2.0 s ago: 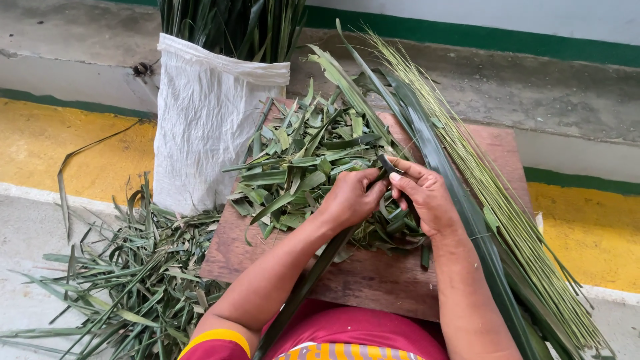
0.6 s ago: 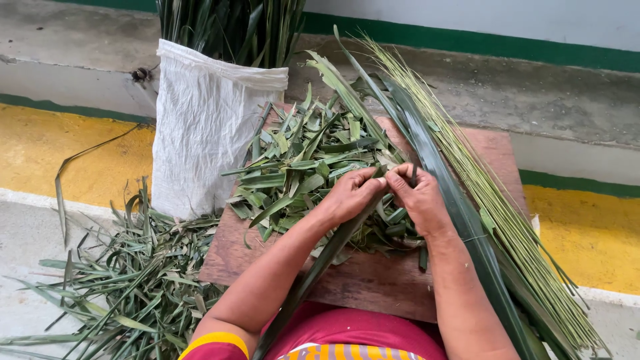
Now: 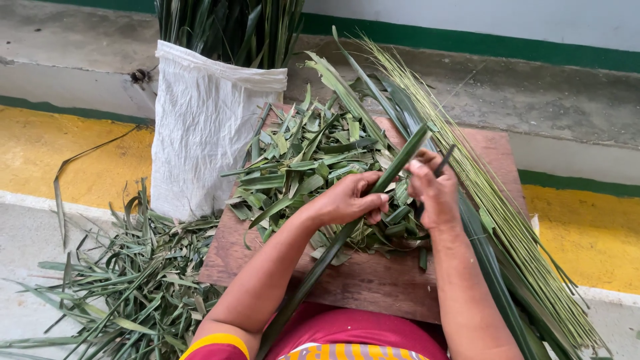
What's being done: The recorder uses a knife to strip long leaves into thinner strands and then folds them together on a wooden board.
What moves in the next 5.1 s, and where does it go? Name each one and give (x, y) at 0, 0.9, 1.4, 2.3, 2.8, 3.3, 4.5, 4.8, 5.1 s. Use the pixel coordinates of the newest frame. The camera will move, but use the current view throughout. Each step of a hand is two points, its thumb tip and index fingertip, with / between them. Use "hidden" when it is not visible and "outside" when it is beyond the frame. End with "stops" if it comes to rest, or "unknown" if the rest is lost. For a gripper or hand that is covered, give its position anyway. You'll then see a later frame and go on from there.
small dark knife: (437, 172) (415, 178) (403, 189) (402, 181) (397, 178) (395, 181) (404, 187) (409, 187) (397, 184)
long green palm leaf: (345, 232) (338, 234) (333, 236) (327, 232) (329, 231) (328, 233) (338, 238) (339, 235) (334, 233)
left hand: (386, 198)/(393, 190) (382, 178)/(382, 176) (383, 180)/(370, 173) (371, 164)/(371, 162) (375, 165)/(377, 163) (378, 170)/(376, 178) (391, 187)/(394, 184) (381, 184)/(385, 184) (379, 173)/(385, 172)
right hand: (412, 165)/(413, 157) (388, 177)/(386, 159) (403, 172)/(400, 145) (407, 167)/(393, 146) (399, 173)/(389, 149) (396, 179)/(382, 166) (403, 169)/(396, 150) (409, 166)/(400, 146) (394, 175)/(383, 161)

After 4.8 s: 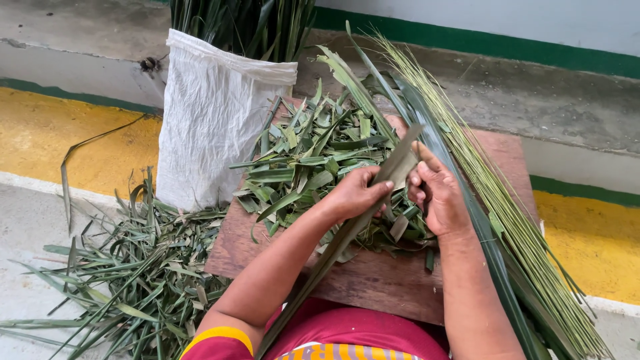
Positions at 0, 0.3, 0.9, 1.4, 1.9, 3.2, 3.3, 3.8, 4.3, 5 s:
small dark knife: (421, 188) (408, 184) (431, 160) (407, 184) (406, 189) (434, 174) (436, 177) (419, 180) (419, 192) (440, 161)
long green palm leaf: (346, 233) (342, 230) (346, 234) (343, 231) (341, 230) (359, 231) (361, 226) (344, 231) (350, 228) (347, 237)
left hand: (392, 184)/(395, 184) (391, 172)/(396, 172) (399, 189)/(399, 196) (389, 175)/(393, 167) (387, 171)/(390, 169) (401, 185)/(406, 165) (391, 170)/(405, 171) (392, 177)/(396, 172) (391, 174)/(397, 175) (394, 191)/(393, 194)
right hand: (422, 166)/(413, 146) (406, 175)/(395, 160) (424, 162)/(434, 138) (403, 177)/(393, 163) (403, 177)/(391, 167) (419, 169)/(414, 171) (422, 172)/(417, 177) (432, 162)/(406, 146) (415, 173)/(404, 161) (435, 155)/(441, 134)

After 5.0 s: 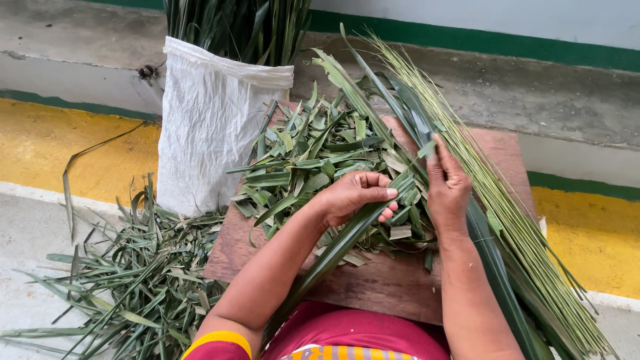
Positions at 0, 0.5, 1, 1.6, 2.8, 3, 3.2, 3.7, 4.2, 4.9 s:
small dark knife: (436, 160) (404, 187) (409, 193) (427, 166) (402, 172) (412, 173) (423, 178) (366, 194) (386, 182) (417, 170)
long green palm leaf: (345, 238) (339, 234) (342, 235) (341, 236) (327, 258) (314, 272) (306, 285) (344, 186) (347, 194) (320, 235)
left hand: (391, 191)/(390, 194) (383, 175)/(384, 175) (385, 181)/(387, 182) (387, 188)/(385, 192) (371, 208)/(368, 222) (358, 225)/(354, 241) (343, 241)/(342, 256) (350, 201)/(344, 205) (360, 214)/(353, 217) (326, 252)/(321, 251)
right hand: (430, 154)/(436, 133) (397, 178)/(388, 161) (401, 179)/(391, 164) (417, 160)/(429, 137) (406, 175)/(398, 164) (414, 172)/(407, 161) (422, 164)/(416, 153) (367, 197)/(356, 177) (388, 185)/(379, 172) (417, 167)/(413, 154)

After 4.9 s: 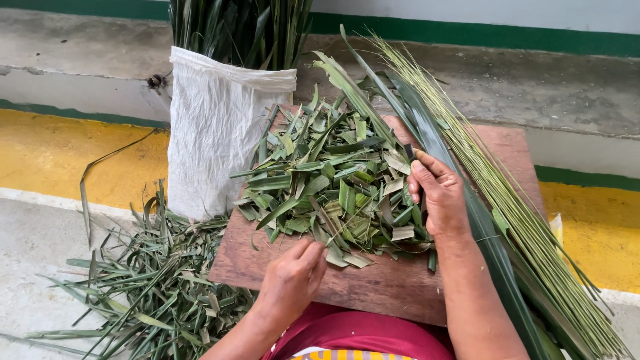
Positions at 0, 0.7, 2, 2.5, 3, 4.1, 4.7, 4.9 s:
small dark knife: (415, 170) (400, 195) (426, 179) (439, 176) (411, 183) (409, 177) (398, 183) (399, 179)
long green palm leaf: (318, 238) (320, 275) (348, 247) (355, 247) (338, 238) stops
left hand: (325, 255)/(319, 254) (364, 211)/(361, 214) outside/(514, 344) (386, 204)/(380, 185) (376, 187)/(380, 177) (369, 180)/(372, 171) (372, 184)/(377, 173) (371, 184)/(375, 178)
right hand: (415, 166)/(410, 154) (374, 194)/(366, 190) (408, 164)/(401, 172) (423, 162)/(414, 164) (390, 177)/(389, 176) (416, 168)/(397, 153) (398, 178)/(388, 161) (396, 177)/(391, 158)

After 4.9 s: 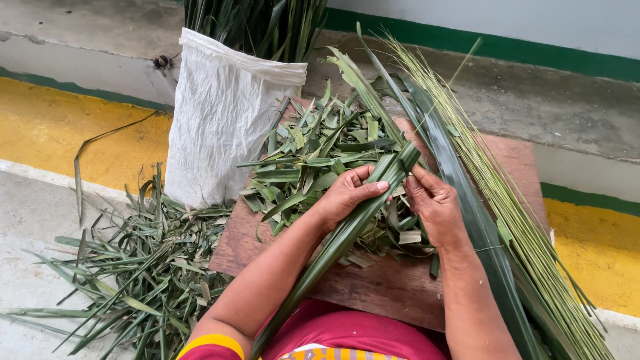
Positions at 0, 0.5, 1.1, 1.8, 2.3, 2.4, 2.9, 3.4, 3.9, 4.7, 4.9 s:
small dark knife: (412, 183) (442, 167) (408, 188) (416, 186) (413, 187) (404, 189) (407, 190) (403, 187) (414, 186) (407, 194) (410, 195)
long green palm leaf: (342, 236) (345, 241) (341, 239) (341, 242) (342, 242) (341, 240) (341, 239) (345, 235) (343, 237) (400, 172) (322, 278)
left hand: (384, 185)/(388, 180) (391, 197)/(392, 192) (386, 191)/(386, 185) (385, 191)/(388, 186) (389, 195)/(387, 189) (387, 191)/(385, 183) (381, 194)/(377, 181) (383, 189)/(377, 179) (382, 192)/(378, 183) (382, 207)/(393, 180) (391, 199)/(394, 177)
right hand: (409, 181)/(406, 161) (433, 165)/(441, 146) (410, 184)/(399, 174) (401, 185)/(411, 156) (417, 180)/(408, 162) (409, 186)/(396, 173) (410, 184)/(398, 174) (402, 188)/(398, 172) (399, 189)/(408, 157) (406, 185)/(395, 177) (412, 183)/(402, 177)

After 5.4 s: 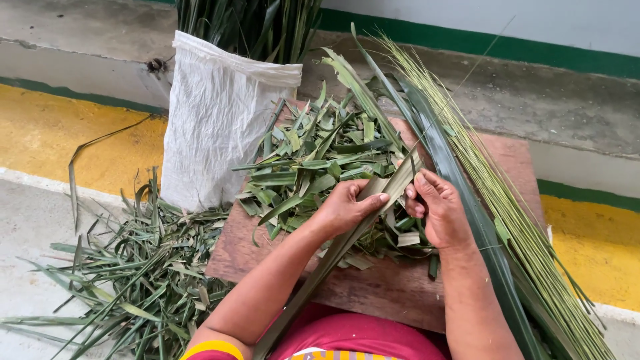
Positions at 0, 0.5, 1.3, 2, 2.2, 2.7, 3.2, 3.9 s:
small dark knife: (415, 178) (417, 167) (402, 181) (402, 186) (394, 195) (394, 182) (415, 174) (408, 174)
left hand: (387, 197)/(387, 194) (385, 194)/(385, 199) (380, 188)/(381, 188) (382, 187)/(383, 186) (380, 188)/(382, 179) (380, 192)/(379, 195) (379, 198)/(387, 200) (382, 202)/(387, 208)
right hand: (418, 177)/(404, 171) (416, 173)/(421, 153) (401, 185)/(391, 173) (408, 186)/(395, 168) (394, 190)/(387, 192) (396, 189)/(393, 170) (414, 184)/(408, 162) (414, 180)/(410, 167)

